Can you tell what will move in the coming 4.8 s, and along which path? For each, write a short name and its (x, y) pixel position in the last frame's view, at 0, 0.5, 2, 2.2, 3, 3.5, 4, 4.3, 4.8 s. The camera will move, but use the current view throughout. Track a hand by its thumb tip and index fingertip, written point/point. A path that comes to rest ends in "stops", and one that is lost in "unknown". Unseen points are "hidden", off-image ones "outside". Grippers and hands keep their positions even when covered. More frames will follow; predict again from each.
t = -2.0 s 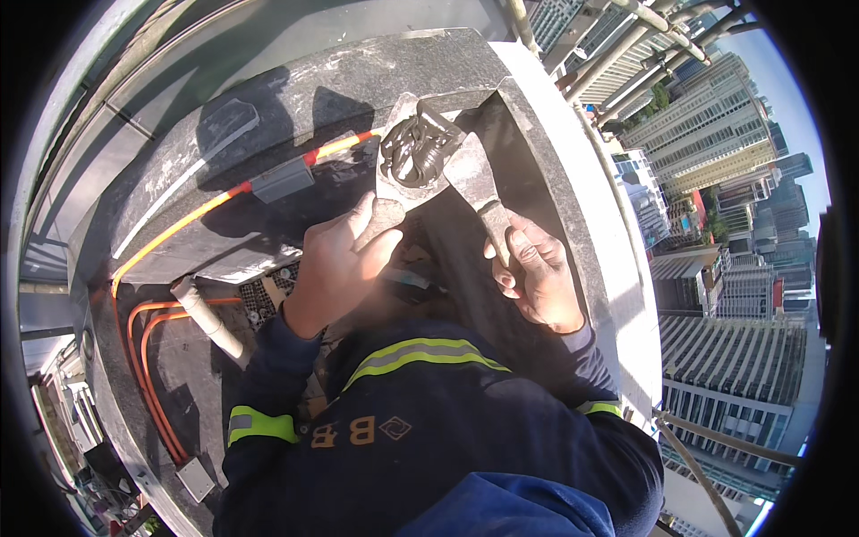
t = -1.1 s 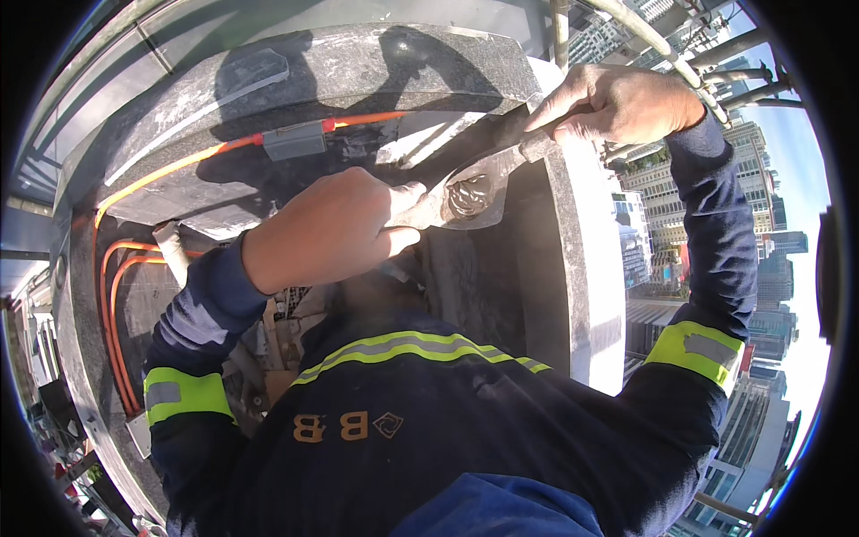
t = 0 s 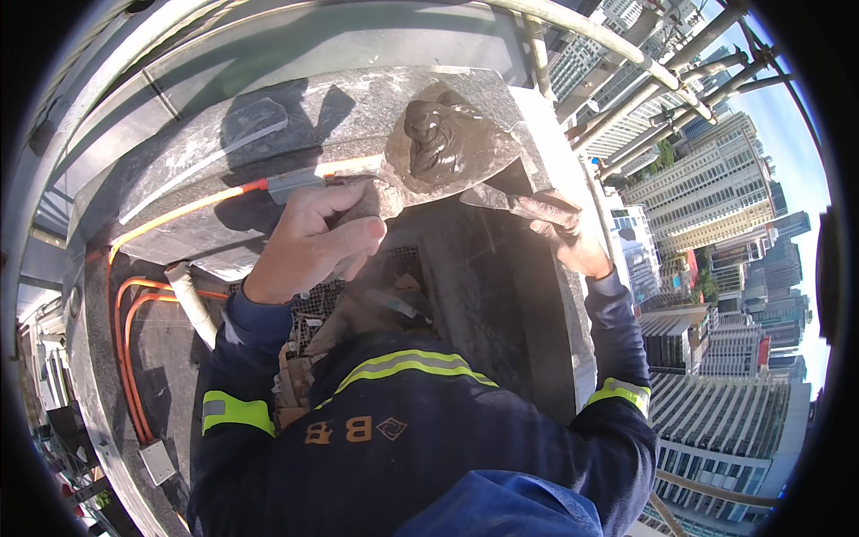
wide metal trowel with adhesive: (436, 158) (410, 144) (426, 168) (435, 187) (439, 161) (528, 210) (394, 196) (398, 209) (360, 173)
narrow putty knife: (499, 200) (468, 209) (495, 171) (485, 166) (551, 184) (561, 184) (568, 183) (535, 117) (514, 92)
left hand: (383, 228)/(377, 240) (403, 211)/(398, 180) (386, 235)/(390, 200) (385, 234)/(392, 233) (388, 227)/(396, 243) (475, 252)/(477, 265) (384, 243)/(384, 232) (388, 259)/(386, 249) (347, 214)/(347, 206)
right hand: (539, 217)/(534, 189) (493, 257)/(468, 240) (515, 213)/(507, 178) (522, 203)/(515, 161) (560, 213)/(551, 178) (518, 264)/(503, 226) (558, 214)/(560, 212) (525, 143)/(533, 141) (504, 108)/(508, 109)

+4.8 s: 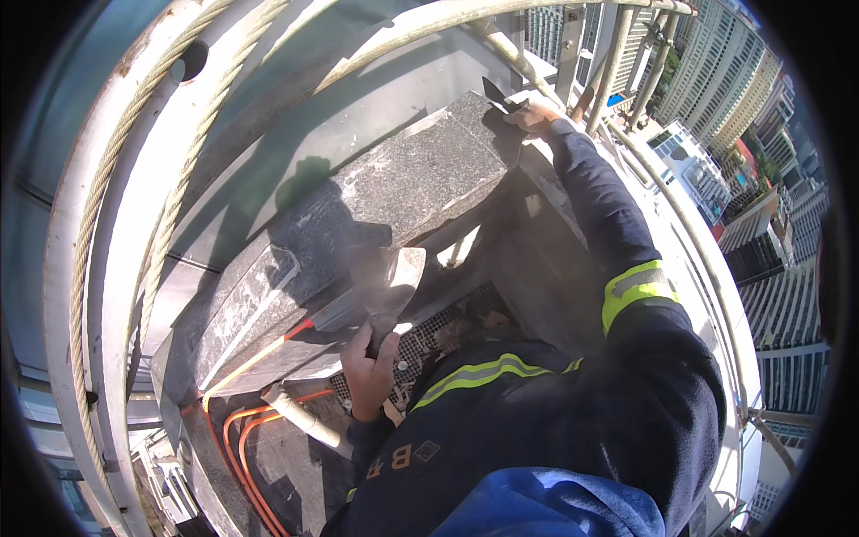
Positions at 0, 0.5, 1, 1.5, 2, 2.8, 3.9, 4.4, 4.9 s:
wide metal trowel with adhesive: (387, 289) (387, 226) (374, 185) (394, 175) (398, 181) (357, 169) (377, 162) stops
narrow putty knife: (503, 102) (556, 85) (645, 174) (753, 202) (778, 292) (686, 302) (472, 105) (450, 99) (460, 100)
small speckled granite slab: (489, 124) (535, 126) (599, 192) stops
left hand: (391, 336)/(389, 325) (380, 272)/(378, 265) (382, 229)/(381, 230) (398, 220)/(397, 217) (403, 226)/(403, 226) (371, 205)/(373, 213) (391, 192)/(392, 191) (390, 198)/(388, 196) (385, 200)/(384, 197)
right hand: (503, 124)/(508, 121) (562, 121)/(562, 117) (642, 204)/(643, 206) (740, 267)/(728, 267) (728, 341)/(717, 343) (659, 292)/(652, 304) (487, 106)/(487, 102) (448, 90)/(454, 87) (447, 61)/(448, 56)

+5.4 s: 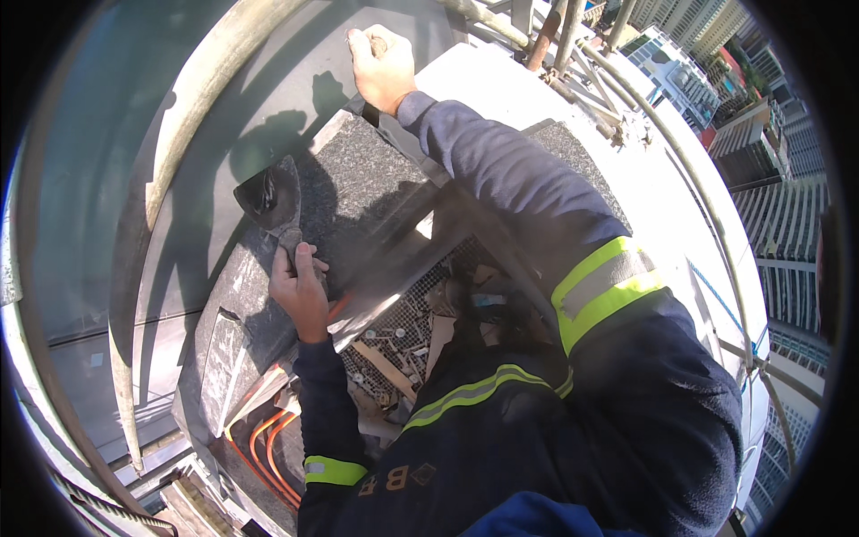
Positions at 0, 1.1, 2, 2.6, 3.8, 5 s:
narrow putty knife: (372, 102) (386, 104) (445, 93) (413, 112) (408, 96) (447, 108)
right hand: (346, 37)/(352, 55) (386, 78)/(385, 91) (457, 103)/(462, 82) (438, 120)/(435, 101) (438, 97)/(445, 95) (486, 112)/(474, 104)

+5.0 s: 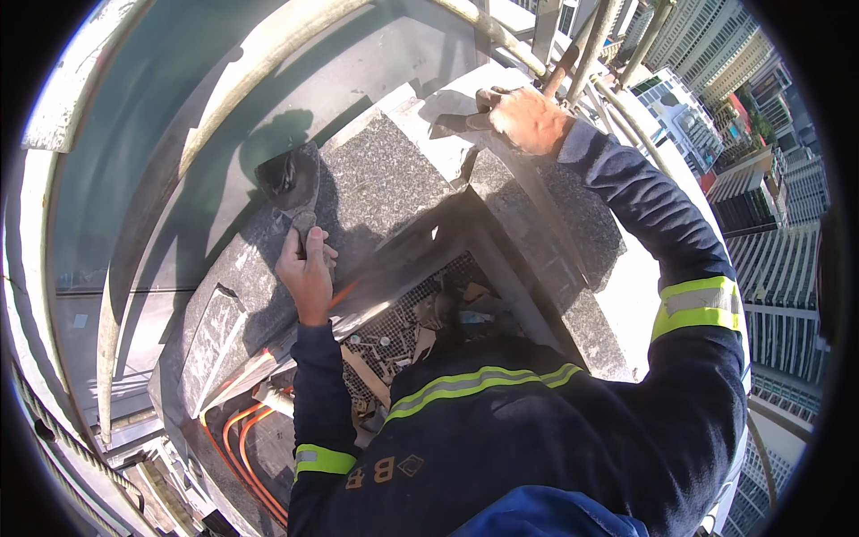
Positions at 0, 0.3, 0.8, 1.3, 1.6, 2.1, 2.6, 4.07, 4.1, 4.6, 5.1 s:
wide metal trowel with adhesive: (293, 188) (295, 187) (298, 184) (299, 185) (294, 186) (298, 182) (303, 181) (432, 213) (429, 211) (345, 180) (343, 175)
narrow putty knife: (467, 122) (454, 116) (477, 114) (471, 113) (480, 112) (474, 96) (514, 104) (447, 190) (449, 183) (459, 102) (449, 92)
left hand: (316, 230)/(317, 223) (316, 228)/(316, 220) (319, 227)/(322, 223) (320, 227)/(323, 224) (316, 227)/(322, 228) (320, 226)/(321, 217) (324, 223)/(324, 214) (427, 270)/(421, 244) (421, 268)/(416, 241) (355, 224)/(360, 224) (355, 223)/(361, 217)
right hand: (502, 131)/(493, 122) (488, 125)/(479, 117) (505, 126)/(492, 115) (497, 132)/(474, 113) (504, 130)/(488, 117) (486, 105)/(491, 104) (511, 97)/(540, 96) (484, 205)/(489, 224) (489, 198)/(491, 217) (482, 112)/(490, 105) (473, 96)/(464, 82)

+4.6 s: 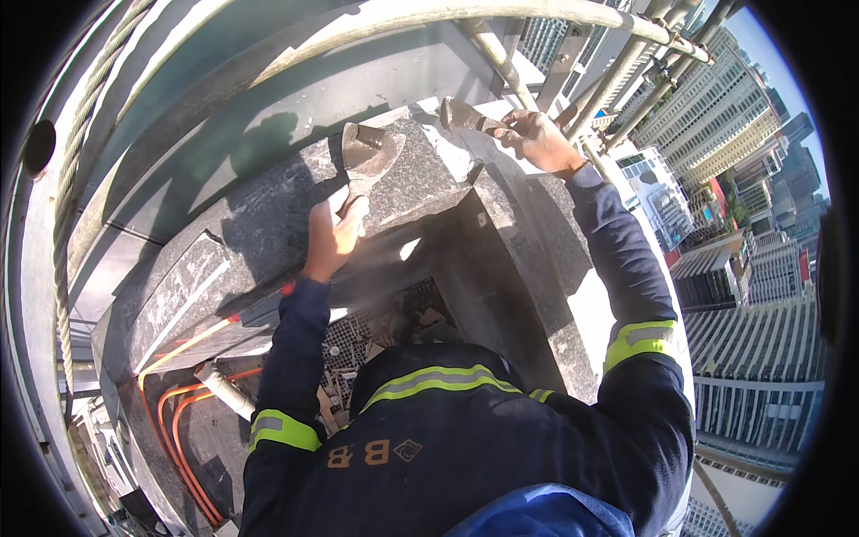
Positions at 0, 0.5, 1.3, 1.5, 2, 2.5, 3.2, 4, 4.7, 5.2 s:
wide metal trowel with adhesive: (368, 158) (364, 156) (366, 154) (365, 154) (364, 154) (363, 156) (366, 155) (365, 154) (403, 159) (379, 129)
narrow putty knife: (478, 122) (467, 115) (467, 97) (453, 101) (448, 96) (467, 93) (460, 98) (468, 86) (456, 139) (494, 150)
left hand: (365, 199)/(367, 202) (363, 200)/(367, 199) (367, 196)/(370, 199) (366, 198)/(369, 200) (365, 199)/(370, 201) (363, 200)/(369, 199) (367, 198)/(368, 203) (365, 199)/(370, 201) (384, 204)/(387, 191) (371, 182)/(372, 164)
right hand: (495, 134)/(501, 132) (487, 124)/(482, 110) (486, 102)/(475, 92) (477, 103)/(462, 93) (471, 101)/(457, 93) (487, 104)/(476, 92) (481, 101)/(466, 90) (492, 93)/(478, 82) (506, 157)/(490, 139) (524, 156)/(514, 145)

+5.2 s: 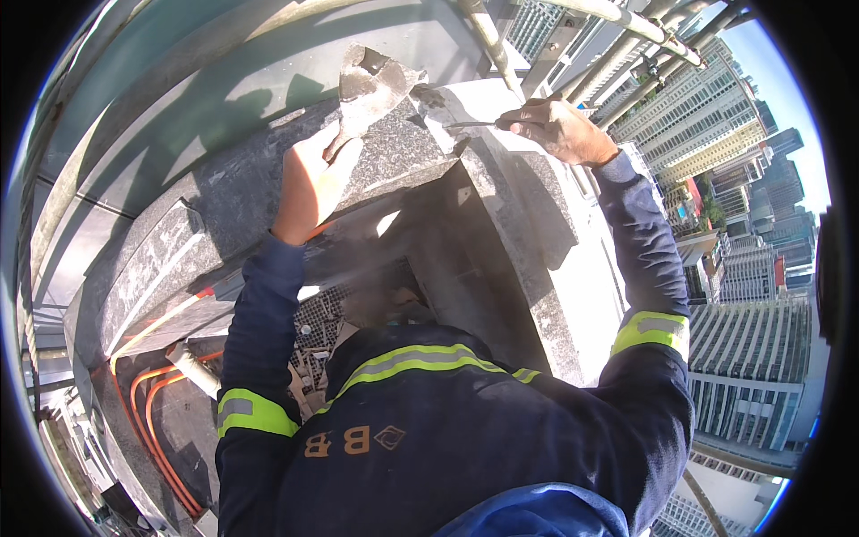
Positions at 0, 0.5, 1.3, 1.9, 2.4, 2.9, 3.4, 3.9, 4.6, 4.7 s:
wide metal trowel with adhesive: (369, 94) (355, 122) (356, 121) (353, 120) (354, 120) (354, 121) (357, 120) (406, 129) (390, 122) (370, 144)
narrow putty knife: (483, 124) (491, 123) (492, 129) (480, 129) (490, 138) (492, 145) (505, 141) (505, 127) (528, 126) (495, 145)
left hand: (357, 147)/(359, 129) (349, 163)/(353, 160) (348, 163)/(350, 163) (347, 162)/(347, 165) (348, 164)/(350, 164) (348, 164)/(351, 161) (347, 162)/(347, 156) (382, 183)/(387, 164) (402, 193)/(397, 187) (417, 206)/(403, 201)
right hand: (513, 131)/(503, 120) (514, 116)/(509, 115) (513, 117)/(508, 117) (506, 117)/(497, 119) (517, 137)/(500, 129) (515, 146)/(496, 135) (535, 146)/(517, 136) (543, 148)/(530, 126) (540, 174)/(523, 149) (507, 186)/(489, 164)

